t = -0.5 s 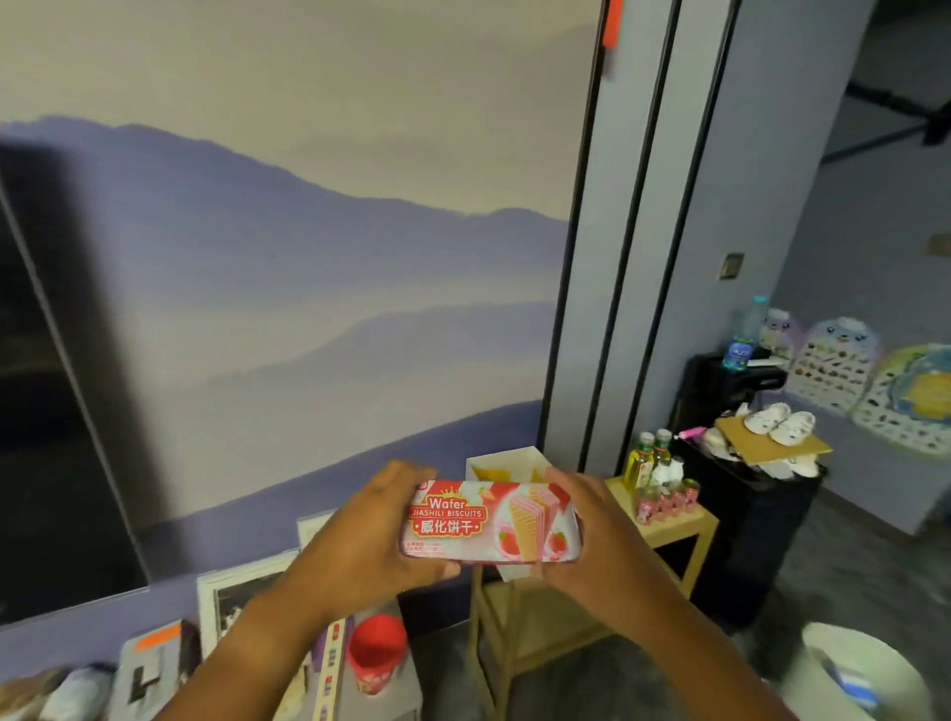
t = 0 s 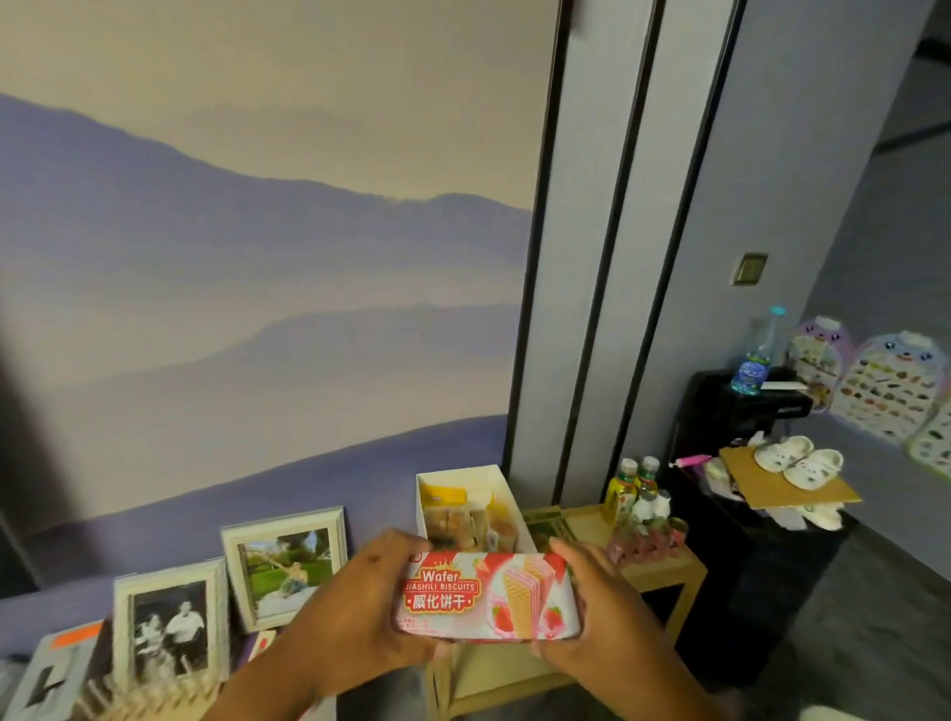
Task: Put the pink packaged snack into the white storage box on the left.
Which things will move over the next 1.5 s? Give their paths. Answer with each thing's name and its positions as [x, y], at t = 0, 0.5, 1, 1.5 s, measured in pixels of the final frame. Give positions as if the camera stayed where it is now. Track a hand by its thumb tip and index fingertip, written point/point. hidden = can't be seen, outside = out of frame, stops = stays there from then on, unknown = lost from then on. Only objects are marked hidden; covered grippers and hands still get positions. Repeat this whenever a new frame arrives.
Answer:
pink wafer biscuit package: [487, 596] [513, 488] [479, 469] [465, 492]
left hand: [459, 650]/[441, 548] [500, 510]/[479, 462] [472, 484]/[445, 456] [456, 512]/[433, 487]
right hand: [524, 636]/[547, 532] [532, 502]/[551, 452] [495, 480]/[499, 454] [483, 503]/[489, 482]

